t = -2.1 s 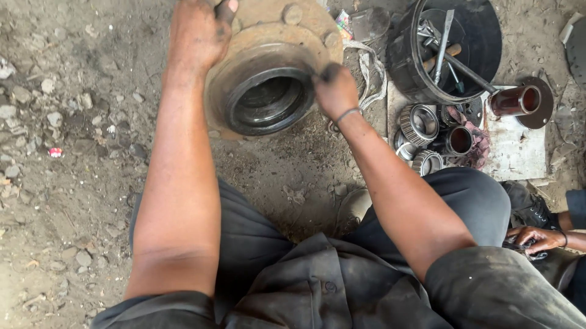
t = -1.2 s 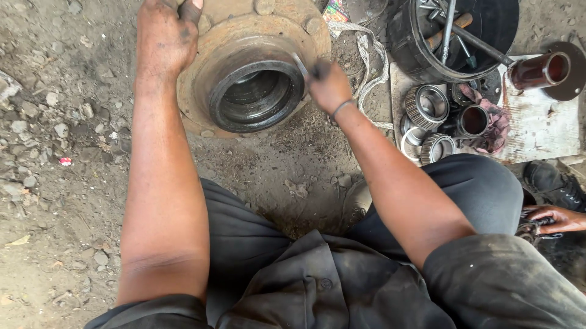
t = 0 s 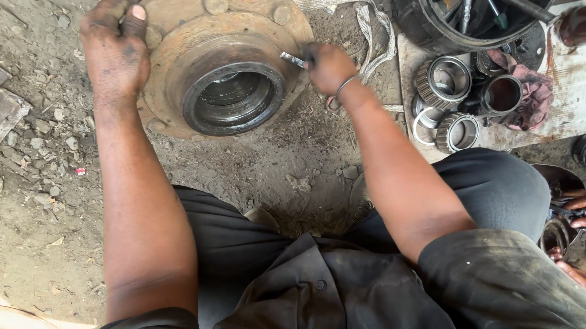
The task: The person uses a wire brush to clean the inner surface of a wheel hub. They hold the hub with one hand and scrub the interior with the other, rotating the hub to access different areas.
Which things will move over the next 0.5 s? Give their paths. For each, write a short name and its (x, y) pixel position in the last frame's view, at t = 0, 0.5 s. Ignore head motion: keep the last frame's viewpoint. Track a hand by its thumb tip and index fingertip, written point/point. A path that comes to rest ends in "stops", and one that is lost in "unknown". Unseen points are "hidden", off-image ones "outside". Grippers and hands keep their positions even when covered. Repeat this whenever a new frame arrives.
small flat metal scraping tool: (297, 61) (301, 80)
right hand: (308, 66)/(306, 62) (307, 83)/(307, 83)

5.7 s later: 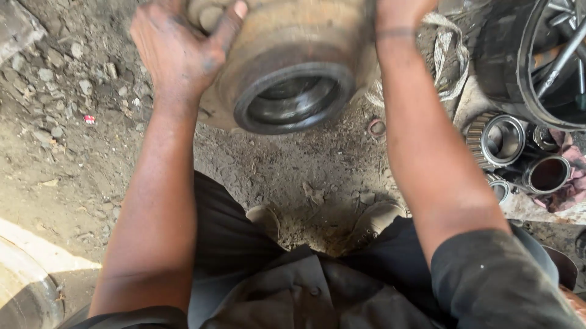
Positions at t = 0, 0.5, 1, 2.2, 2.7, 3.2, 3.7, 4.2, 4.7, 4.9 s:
rusty metal wheel hub: (286, 55) (292, 35) (302, 30) (306, 22) (295, 31) (281, 27) (281, 31) (288, 48) stops
small flat metal scraping tool: hidden hidden outside hidden hidden outside outside (368, 70) (331, 97) (328, 82)
left hand: (240, 5)/outside outside (267, 7)/outside (229, 60)/(216, 60) (181, 10)/(178, 4) outside outside (236, 1)/outside (227, 1)/outside (225, 2)/outside

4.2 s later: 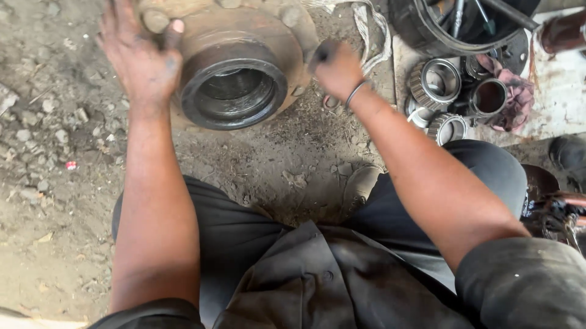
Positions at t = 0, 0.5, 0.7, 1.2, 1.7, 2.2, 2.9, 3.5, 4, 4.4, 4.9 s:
small flat metal scraping tool: (314, 58) (291, 91) (285, 80) (290, 89) (293, 73) (282, 58) (287, 55) (283, 48) (301, 46) (298, 48) (264, 70)
left hand: (180, 27)/outside (171, 27)/outside (169, 29)/outside (176, 29)/outside (186, 25)/outside (190, 29)/outside (193, 27)/outside (209, 22)/outside (223, 19)/outside (220, 18)/outside (208, 25)/outside
right hand: (314, 64)/(317, 63) (295, 90)/(291, 97) (291, 86)/(289, 92) (291, 88)/(289, 94) (294, 73)/(296, 78) (293, 65)/(298, 67) (293, 64)/(299, 67) (294, 55)/(300, 56) (303, 49)/(307, 52) (307, 51)/(314, 54) (278, 67)/(278, 62)

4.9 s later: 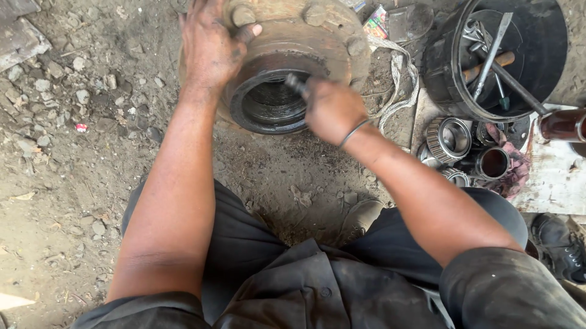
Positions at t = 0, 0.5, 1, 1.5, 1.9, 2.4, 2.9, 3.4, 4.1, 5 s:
small flat metal scraping tool: (299, 86) (335, 76) (332, 80) (319, 64) (333, 62) (318, 64) (336, 75) (331, 70) (334, 70) (327, 83)
left hand: (258, 32)/outside (256, 33)/outside (252, 37)/outside (246, 33)/outside (249, 25)/outside (249, 27)/outside (243, 22)/outside (238, 25)/outside (232, 18)/(212, 6) (223, 19)/outside
right hand: (313, 87)/(313, 83) (338, 84)/(336, 70) (331, 82)/(333, 83) (327, 72)/(333, 75) (324, 67)/(331, 65) (331, 70)/(337, 72) (333, 78)/(336, 84) (337, 82)/(340, 93) (332, 82)/(334, 96) (324, 93)/(318, 104)

